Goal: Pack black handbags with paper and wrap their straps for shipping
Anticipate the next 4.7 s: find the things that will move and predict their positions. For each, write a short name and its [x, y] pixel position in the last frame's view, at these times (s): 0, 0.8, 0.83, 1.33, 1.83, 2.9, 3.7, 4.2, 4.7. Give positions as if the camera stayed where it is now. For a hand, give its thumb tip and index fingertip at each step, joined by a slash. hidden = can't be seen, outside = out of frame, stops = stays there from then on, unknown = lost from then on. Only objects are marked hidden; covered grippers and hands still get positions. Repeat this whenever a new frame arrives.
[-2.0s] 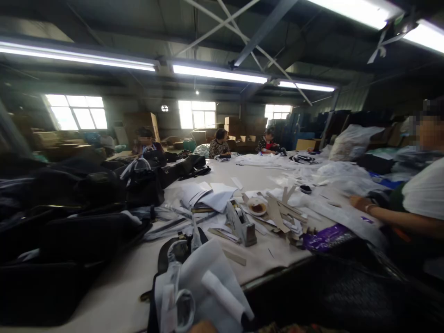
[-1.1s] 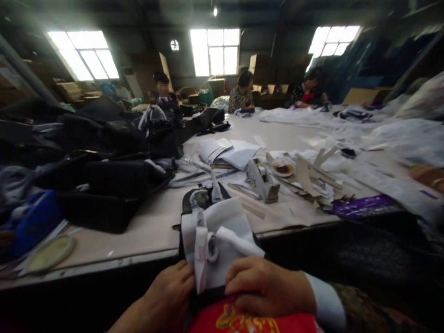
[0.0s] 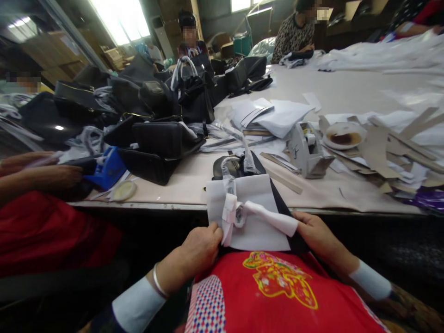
black handbag with white padding sheet: [248, 209] [248, 202] [247, 201] [250, 197] [257, 205] [261, 205] [256, 206] [255, 206] [251, 204]
folded white foam strip: [271, 217] [285, 212] [287, 211] [295, 215] [278, 220] stops
left hand: [212, 246]/[217, 243] [262, 253]/[255, 247] [267, 253]/[261, 245] [271, 230]/[269, 235] [241, 204]/[241, 205] [213, 207]/[210, 212] [227, 230]/[220, 224] [226, 239]/[225, 240] [219, 232]/[219, 236]
right hand: [284, 222]/[281, 224] [291, 229]/[293, 230] [292, 229]/[293, 230] [299, 238]/[303, 236] [312, 229]/[293, 231] [283, 234]/[280, 220] [281, 235]/[279, 220] [280, 231]/[279, 219] [273, 230]/[271, 219]

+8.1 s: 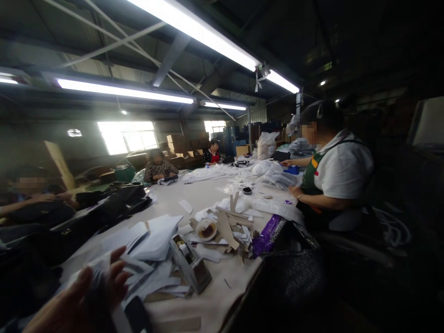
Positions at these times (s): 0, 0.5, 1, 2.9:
black strap in clear plastic wrap: hidden [204, 326] [141, 307] hidden

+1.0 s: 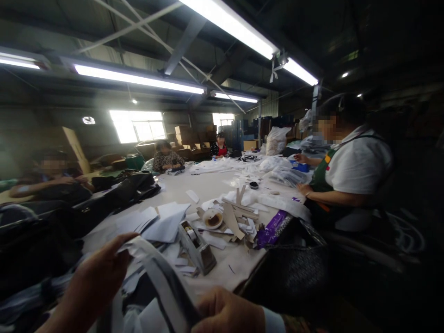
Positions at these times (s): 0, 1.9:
right hand: outside [250, 317]/[243, 323]

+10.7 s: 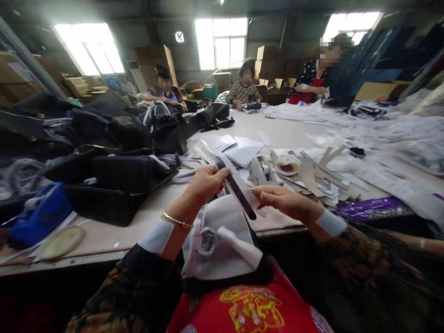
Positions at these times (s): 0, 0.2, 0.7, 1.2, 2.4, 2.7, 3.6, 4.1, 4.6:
black strap in clear plastic wrap: [233, 185] [232, 187] [234, 185] [221, 181] [243, 187] [251, 191] [256, 186] [243, 183] [242, 180]
left hand: [232, 169]/[228, 181] [225, 168]/[222, 178] [238, 181]/[232, 189] [245, 199]/[250, 198] [239, 199]/[237, 210] [249, 211]/[248, 224] [259, 218]/[257, 221] unknown
right hand: [256, 195]/[247, 198] [248, 214]/[243, 220] [245, 212]/[247, 219] [257, 189]/[248, 201] [255, 201]/[253, 206] [249, 202]/[254, 213] [256, 203]/[258, 212] [241, 216]/[240, 214] [256, 206]/[256, 222]

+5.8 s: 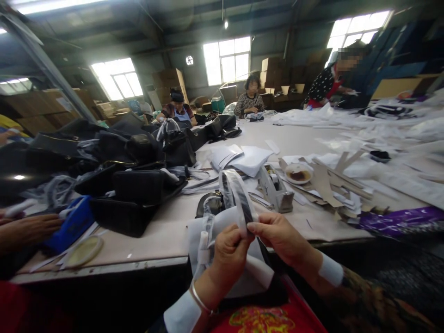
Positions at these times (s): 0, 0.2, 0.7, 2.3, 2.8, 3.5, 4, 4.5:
folded white foam strip: [259, 272] [259, 272] [259, 272] [259, 272] [259, 272] [259, 272] [254, 263] [247, 250]
black strap in clear plastic wrap: [239, 198] [236, 202] [243, 203] [231, 215] [231, 217] [235, 217] [237, 218] hidden
right hand: [248, 224]/[252, 235] [247, 233]/[250, 240] [250, 228]/[252, 238] [235, 221]/[240, 225] [235, 226]/[247, 234] [234, 222]/[246, 224] [235, 221]/[246, 224] unknown

